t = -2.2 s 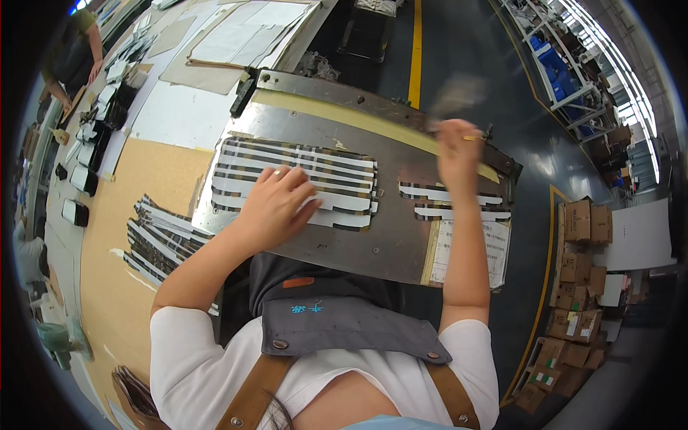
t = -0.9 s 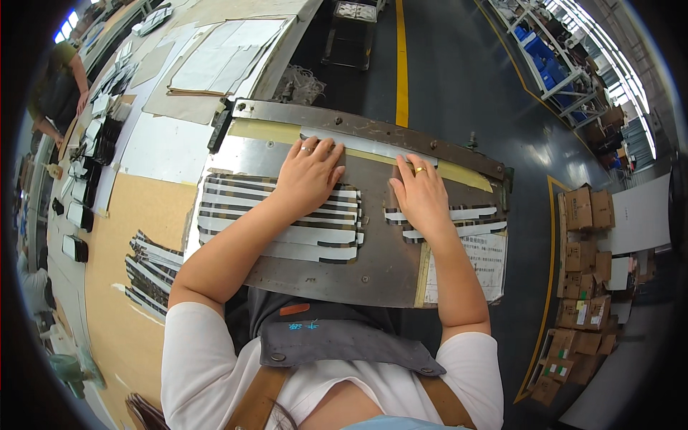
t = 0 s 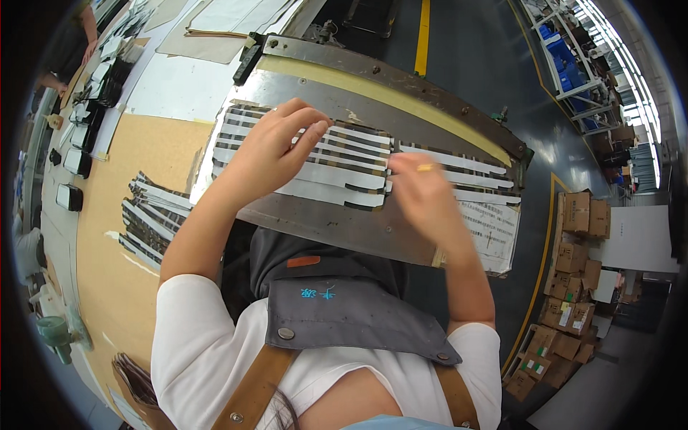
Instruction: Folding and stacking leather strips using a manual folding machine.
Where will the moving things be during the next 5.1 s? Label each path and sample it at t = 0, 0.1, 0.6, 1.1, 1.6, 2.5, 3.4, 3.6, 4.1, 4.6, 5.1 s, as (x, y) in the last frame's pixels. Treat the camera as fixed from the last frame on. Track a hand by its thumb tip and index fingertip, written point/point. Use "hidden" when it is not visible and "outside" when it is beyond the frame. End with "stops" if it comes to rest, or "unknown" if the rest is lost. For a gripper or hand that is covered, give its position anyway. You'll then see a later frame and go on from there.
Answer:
white-backed plaid leather strip: hidden hidden (309, 158) (525, 67) (398, 99) (398, 102) (444, 147) stops
white-backed plaid leather strip: hidden hidden hidden hidden hidden hidden hidden (294, 177) (442, 107) (395, 101) (390, 97)
left hand: (320, 129)/(323, 125) (309, 142)/(311, 141) (318, 203)/(319, 179) (305, 190)/(308, 173) (366, 120)/(369, 99) (374, 121)/(377, 100) (298, 129)/(302, 127) (285, 196)/(285, 194) (296, 178)/(297, 164) (372, 136)/(378, 118) (362, 112)/(364, 92)
right hand: (401, 181)/(399, 164) (345, 186)/(340, 168) (326, 158)/(323, 155) (498, 104)/(497, 95) (411, 137)/(416, 115) (425, 139)/(431, 120) (316, 183)/(311, 168) (308, 177)/(306, 166) (455, 93)/(450, 84) (412, 125)/(409, 110) (411, 135)/(417, 113)

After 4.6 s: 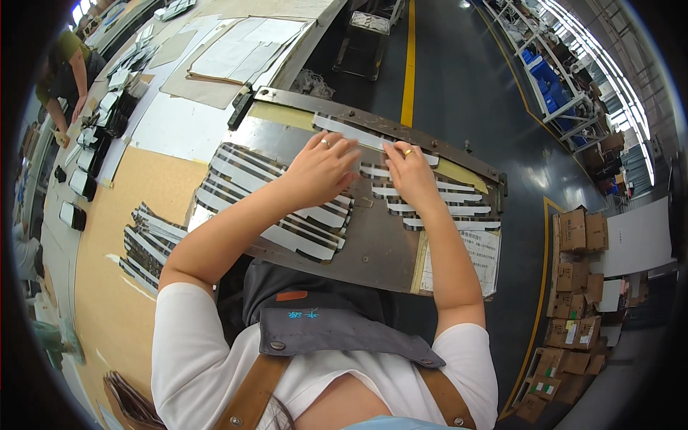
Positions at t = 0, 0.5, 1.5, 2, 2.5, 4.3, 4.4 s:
white-backed plaid leather strip: (373, 141) (372, 137) (408, 158) (425, 208) (395, 200) stops
white-backed plaid leather strip: hidden hidden hidden hidden (285, 203) (386, 145) (377, 141)
folded white plaid leather strip: (457, 225) (457, 225) (457, 225) (446, 256) (462, 250) stops
left hand: (351, 174)/(355, 158) (343, 153)/(344, 135) (348, 131)/(345, 126) (328, 134)/(327, 126) (270, 211)/(268, 208) (329, 192)/(333, 180) (336, 188)/(340, 174)
right hand: (389, 163)/(386, 149) (389, 172)/(395, 151) (437, 183)/(439, 170) (446, 227)/(454, 214) (301, 212)/(298, 199) (390, 162)/(391, 147) (389, 162)/(391, 147)

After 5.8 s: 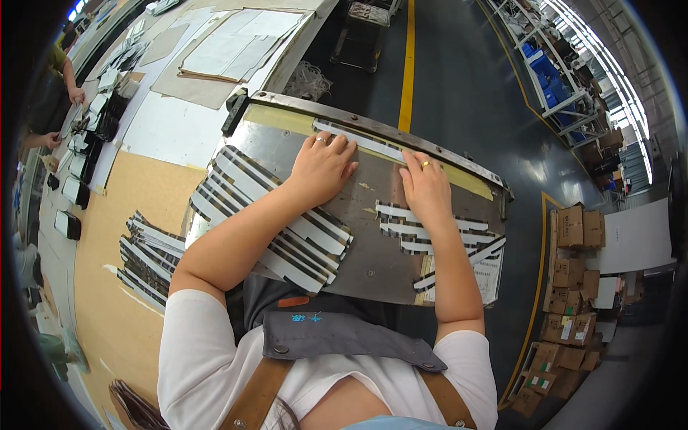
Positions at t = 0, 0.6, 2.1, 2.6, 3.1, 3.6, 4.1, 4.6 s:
white-backed plaid leather strip: (374, 145) (431, 205) hidden hidden hidden hidden hidden hidden
white-backed plaid leather strip: hidden hidden (276, 189) (279, 169) (424, 115) (375, 142) stops
left hand: (352, 163)/(352, 142) (333, 169)/(335, 151) (262, 185)/(265, 160) (286, 216)/(288, 192) (303, 199)/(303, 184) (344, 162)/(345, 138) (343, 158)/(346, 136) (348, 165)/(348, 141)
right hand: (403, 171)/(407, 153) (473, 210)/(475, 207) (298, 212)/(291, 195) (305, 174)/(303, 170) (423, 146)/(422, 138) (392, 176)/(397, 154) (394, 177)/(402, 156) (396, 180)/(404, 159)

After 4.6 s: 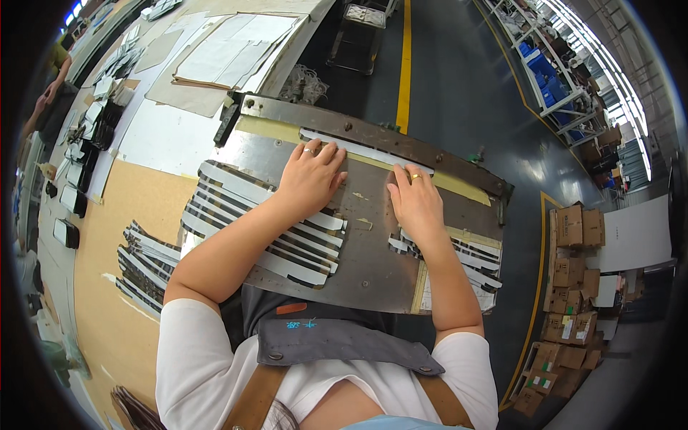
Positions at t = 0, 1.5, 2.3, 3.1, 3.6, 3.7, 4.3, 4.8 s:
white-backed plaid leather strip: (367, 152) (436, 250) hidden hidden hidden hidden hidden hidden
white-backed plaid leather strip: hidden (272, 195) (406, 89) (360, 150) (369, 146) stops
left hand: (341, 173)/(341, 148) (274, 240)/(275, 228) (285, 219)/(287, 195) (331, 165)/(331, 141) (339, 168)/(337, 142) (339, 170)/(338, 142) (343, 170)/(344, 147) (345, 175)/(346, 148)
right hand: (391, 187)/(398, 166) (297, 214)/(293, 202) (411, 128)/(407, 124) (382, 180)/(390, 157) (385, 184)/(398, 161) (387, 185)/(399, 162) (384, 187)/(396, 162) (386, 190)/(402, 164)

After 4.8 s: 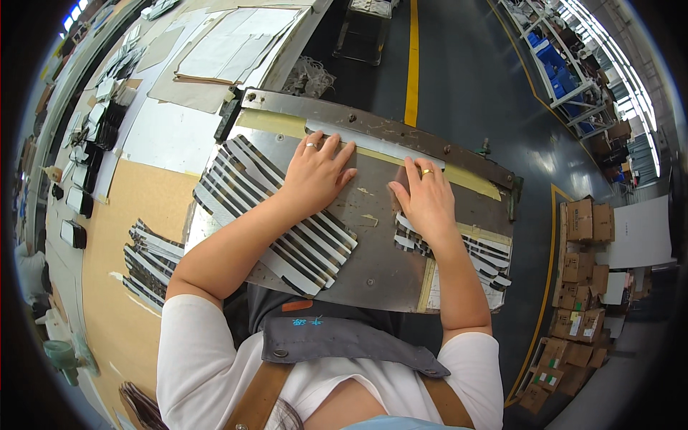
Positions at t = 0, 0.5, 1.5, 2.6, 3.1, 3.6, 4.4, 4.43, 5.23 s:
white-backed plaid leather strip: (375, 145) (373, 145) (445, 232) hidden hidden hidden hidden hidden hidden
white-backed plaid leather strip: hidden hidden (306, 191) (467, 147) (396, 178) (432, 141) (376, 143) stops
white-backed plaid leather strip: hidden hidden hidden (457, 171) (352, 219) (286, 212) (312, 225) stops
batch of white-backed plaid strips: (277, 217) (277, 217) (280, 219) (238, 236) stops
left hand: (351, 171)/(351, 143) (352, 171)/(352, 143) (280, 219)/(287, 199) (271, 214)/(271, 190) (338, 201)/(324, 209) (263, 182)/(246, 209) (343, 165)/(347, 142) (343, 165)/(347, 142) (350, 166)/(352, 143)
right hand: (393, 185)/(410, 159) (408, 173)/(416, 155) (327, 193)/(328, 179) (483, 136)/(476, 136) (414, 164)/(410, 157) (442, 137)/(436, 130) (406, 178)/(411, 156) (406, 179)/(411, 156) (407, 186)/(422, 163)

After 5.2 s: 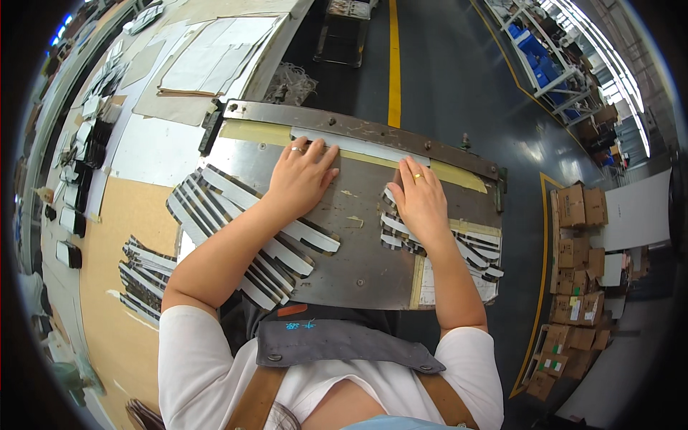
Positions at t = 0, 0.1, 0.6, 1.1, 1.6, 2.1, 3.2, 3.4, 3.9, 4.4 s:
white-backed plaid leather strip: (361, 146) (361, 150) (379, 150) (439, 215) (461, 225) (461, 225) hidden hidden hidden hidden
white-backed plaid leather strip: (301, 231) (301, 231) (301, 231) (293, 158) (354, 147) (357, 146) (430, 198) (424, 215) (455, 222) (455, 222)
white-backed plaid leather strip: (282, 253) (282, 253) (282, 253) (282, 253) (282, 253) (282, 253) (287, 193) (318, 157) (331, 149) (349, 147)
left hand: (333, 170)/(334, 147) (333, 172)/(333, 148) (323, 187)/(319, 169) (305, 184)/(300, 154) (341, 172)/(340, 144) (330, 165)/(330, 139) (283, 201)/(285, 170) (323, 169)/(324, 143) stops
right hand: (392, 186)/(405, 162) (393, 186)/(405, 163) (420, 182)/(424, 166) (475, 232)/(474, 225) (385, 177)/(389, 157) (385, 181)/(394, 158) (465, 220)/(465, 209) (455, 211)/(455, 205) (371, 180)/(378, 159) (389, 177)/(395, 155)

